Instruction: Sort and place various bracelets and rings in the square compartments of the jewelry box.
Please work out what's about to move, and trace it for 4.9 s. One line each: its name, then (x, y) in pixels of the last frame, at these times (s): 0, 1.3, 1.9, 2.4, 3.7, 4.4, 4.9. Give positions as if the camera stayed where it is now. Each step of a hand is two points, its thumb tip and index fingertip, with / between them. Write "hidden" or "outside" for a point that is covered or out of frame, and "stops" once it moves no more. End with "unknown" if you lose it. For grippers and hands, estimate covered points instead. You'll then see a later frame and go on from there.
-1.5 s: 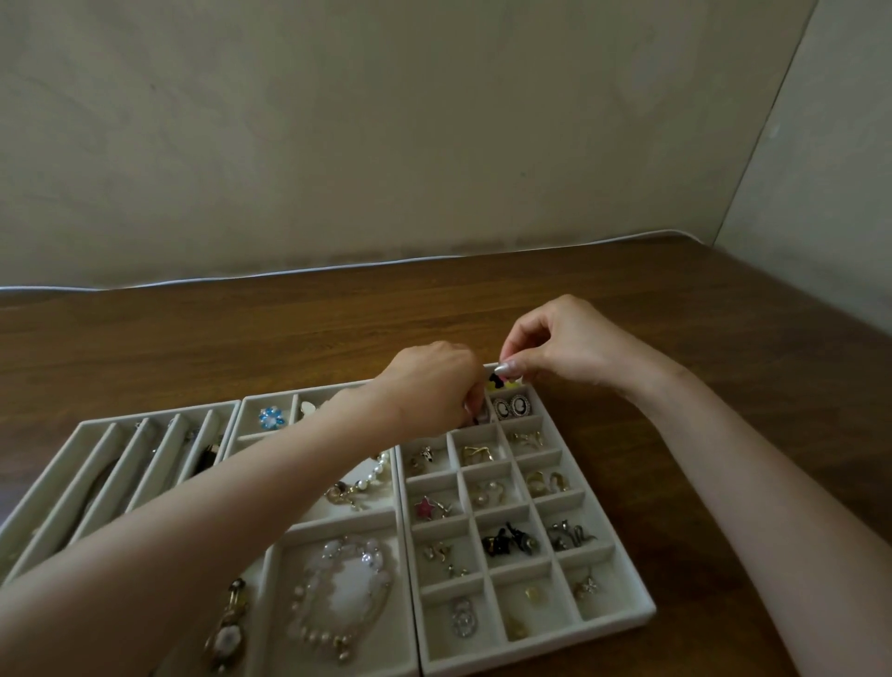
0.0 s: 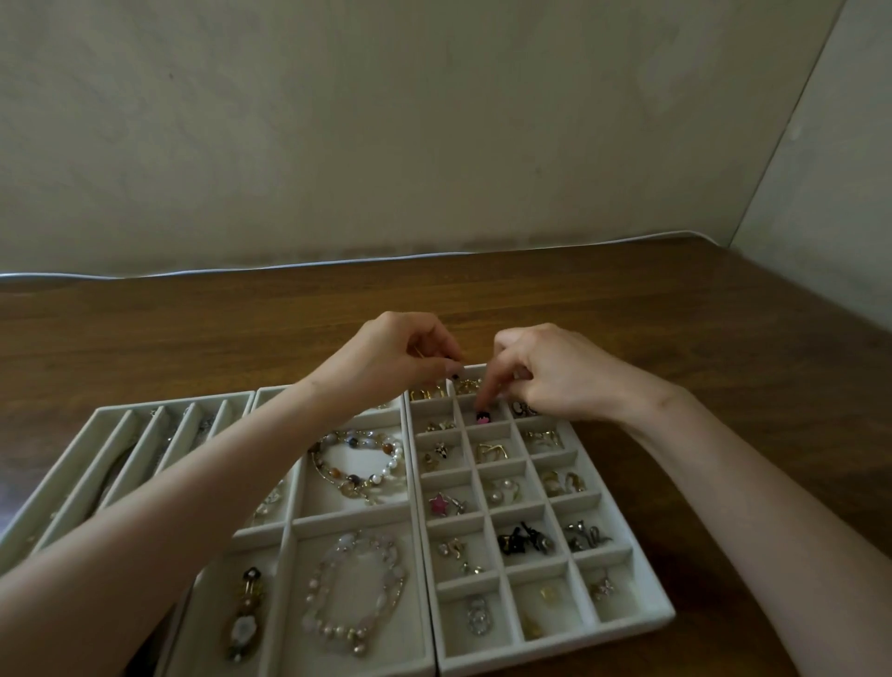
pink and black earring: (457, 375) (477, 371) (477, 380) (479, 380) (476, 415) stops
left hand: (462, 368)/(464, 360) (472, 389)/(479, 362) (479, 373)/(477, 360) (473, 376)/(474, 365) (486, 395)/(489, 393) (480, 402)/(486, 402) (501, 390)/(503, 387)
right hand: (498, 386)/(468, 405) (480, 384)/(472, 350) (484, 385)/(478, 371) (483, 383)/(479, 373) (510, 314)/(507, 317) stops

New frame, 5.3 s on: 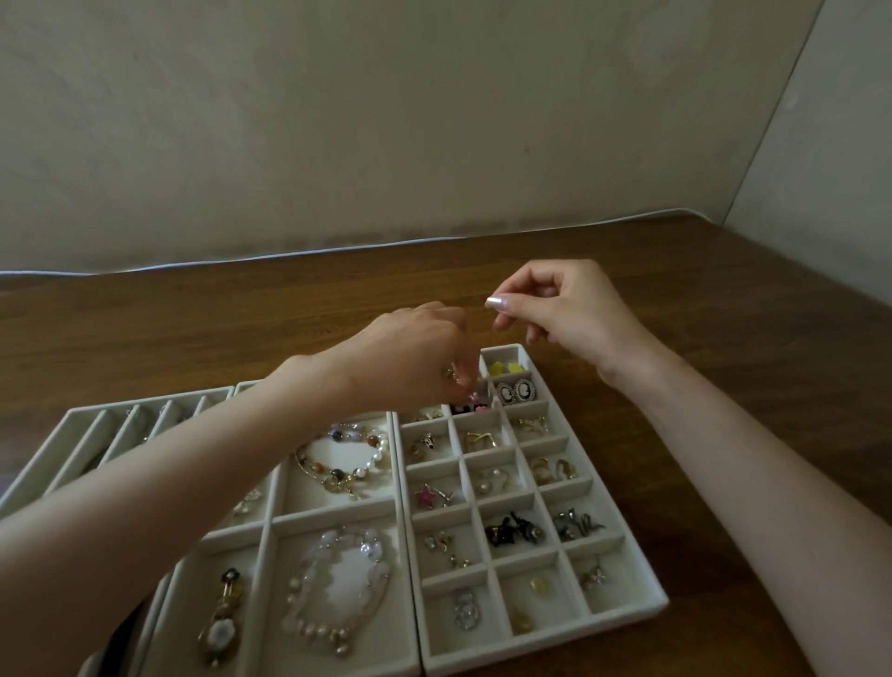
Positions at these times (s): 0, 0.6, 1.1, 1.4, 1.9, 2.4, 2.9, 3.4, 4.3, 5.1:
sparkly cluster earrings: (425, 415) (425, 415) (424, 414) (423, 414) (423, 415) (419, 415) (418, 415) (418, 413) (406, 412) (406, 412)
small black and gold stud earring: (417, 448) (417, 448) (417, 448) (417, 448) (417, 448) (417, 448) (417, 448) (417, 448) (414, 449) (418, 388)
left hand: (481, 388)/(483, 380) (424, 393)/(431, 391) (395, 399)/(426, 407) (392, 394)/(422, 400) (393, 395)/(427, 408) (392, 394)/(423, 411) (382, 388)/(414, 409) (381, 392)/(411, 422) (383, 374)/(407, 389) (408, 404)/(407, 372)
right hand: (493, 297)/(489, 301) (446, 383)/(428, 396) (437, 391)/(406, 398) (441, 384)/(416, 400) (439, 388)/(415, 410) (434, 396)/(420, 419) (437, 389)/(417, 414) (433, 393)/(412, 411) (432, 425)/(399, 446) (413, 386)/(415, 390)

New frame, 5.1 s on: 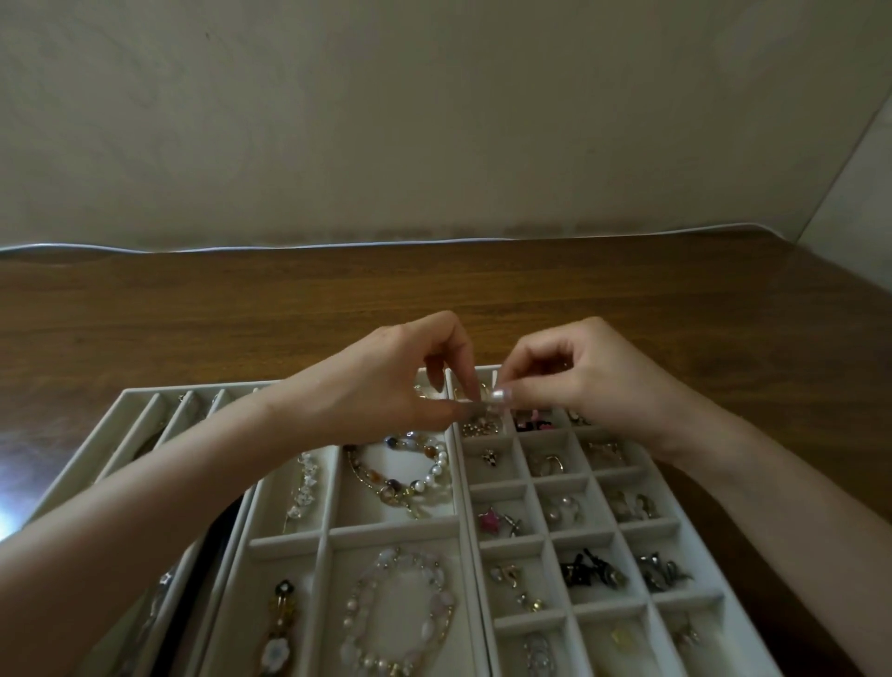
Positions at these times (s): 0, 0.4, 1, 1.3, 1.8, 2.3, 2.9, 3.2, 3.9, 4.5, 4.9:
small black and gold stud earring: (489, 401) (487, 384) (463, 369) (465, 373) (467, 373) (467, 374) (468, 381) (477, 407) (482, 462) (475, 471) (475, 471)
left hand: (477, 418)/(477, 383) (504, 405)/(480, 369) (461, 365)/(473, 362) (464, 367)/(473, 364) (466, 367)/(472, 368) (465, 369)/(474, 366) (472, 377)/(476, 378) (479, 400)/(483, 396) (503, 442)/(510, 435) (491, 433)/(494, 426) (509, 434)/(510, 429)
right hand: (483, 399)/(486, 403) (482, 376)/(492, 388) (505, 429)/(466, 454) (511, 424)/(476, 459) (499, 438)/(481, 453) (477, 463)/(481, 454) (475, 455)/(471, 453) (507, 391)/(506, 395) (507, 376)/(503, 379) (519, 403)/(525, 406) (534, 443)/(529, 435)

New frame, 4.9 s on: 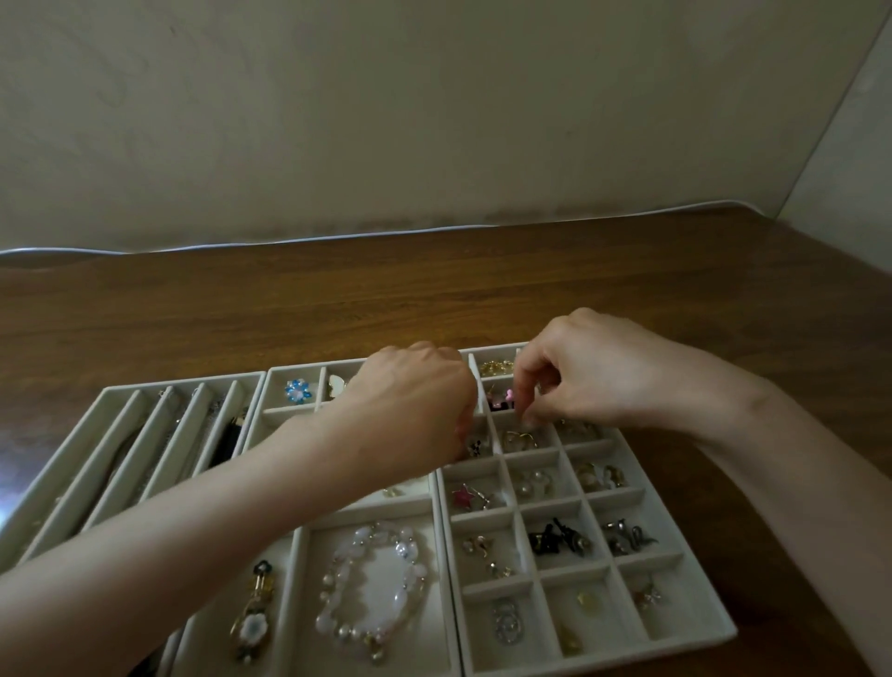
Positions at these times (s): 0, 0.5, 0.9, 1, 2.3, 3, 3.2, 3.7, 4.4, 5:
left hand: (482, 414)/(484, 409) (482, 386)/(473, 385) (540, 419)/(545, 408) (547, 426)/(553, 416) (533, 430)/(522, 426) (495, 406)/(521, 432) (490, 409)/(503, 436) (492, 410)/(521, 434) (484, 400)/(529, 424) (459, 378)/(503, 402)
right hand: (505, 422)/(501, 414) (503, 421)/(503, 408) (548, 399)/(555, 386) (553, 397)/(562, 386) (545, 387)/(557, 379) (520, 413)/(518, 413) (523, 412)/(523, 418) (529, 408)/(506, 428) (519, 421)/(507, 428) (523, 414)/(514, 413)

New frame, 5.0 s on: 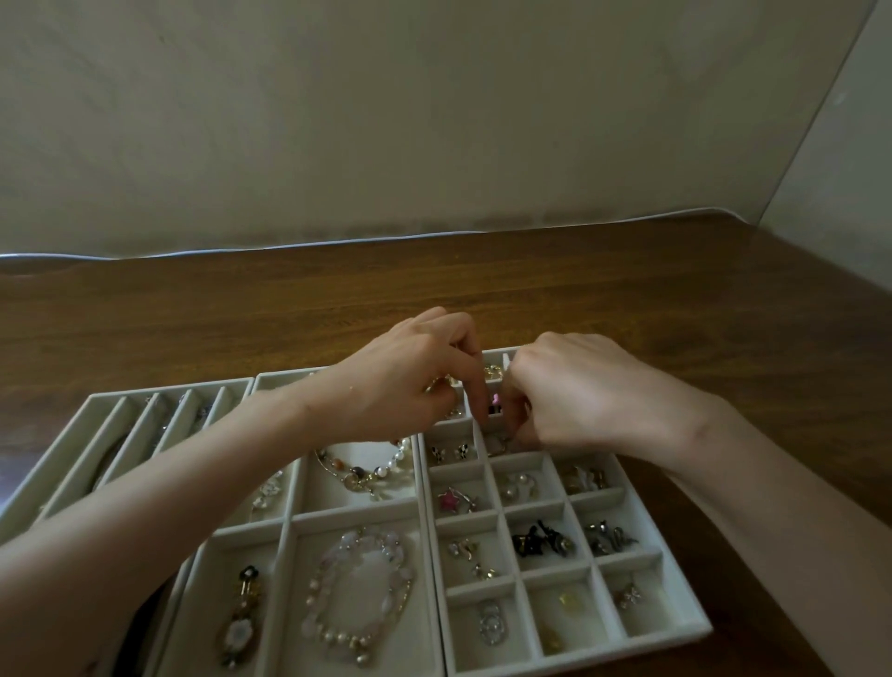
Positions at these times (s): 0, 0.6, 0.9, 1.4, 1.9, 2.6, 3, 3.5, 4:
left hand: (445, 383)/(489, 406) (447, 387)/(484, 406) (449, 391)/(495, 418) (450, 393)/(489, 414) (449, 396)/(494, 420) (485, 388)/(526, 395) (482, 398)/(553, 420) (515, 397)/(540, 421) (513, 400)/(554, 425)
right hand: (509, 418)/(499, 418) (502, 415)/(513, 418) (501, 412)/(489, 392) (488, 434)/(488, 428) (503, 402)/(506, 408) (544, 412)/(541, 399) (566, 407)/(535, 417) (566, 415)/(542, 424) (571, 404)/(545, 424)

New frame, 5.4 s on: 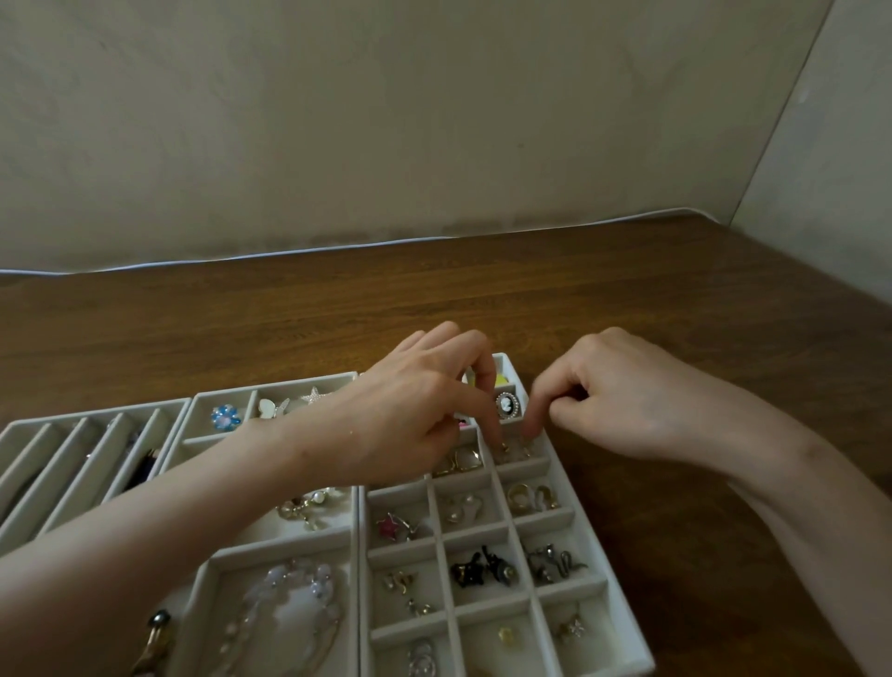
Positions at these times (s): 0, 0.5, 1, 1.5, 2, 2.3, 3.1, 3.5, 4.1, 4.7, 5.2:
silver star earring: (406, 526) (406, 526) (406, 526) (406, 526) (406, 526) (406, 526) (406, 526) (403, 524) (410, 527) (402, 520) (399, 488)
left hand: (453, 411)/(505, 441) (473, 448)/(518, 479) (459, 447)/(507, 466) (402, 442)/(454, 485) (384, 435)/(448, 464) (395, 439)/(447, 469) (384, 461)/(390, 465) (367, 493)/(385, 499) (345, 489)/(393, 506) (344, 493)/(392, 510) (369, 463)/(380, 438)
right hand: (535, 397)/(502, 429) (533, 480)/(525, 481) (515, 482)/(519, 474) (502, 448)/(473, 477) (560, 435)/(538, 499) (556, 439)/(523, 496) (396, 524)/(392, 514) (376, 519)/(391, 505) (435, 497)/(409, 527) (392, 529)/(404, 521) (386, 485)/(392, 477)

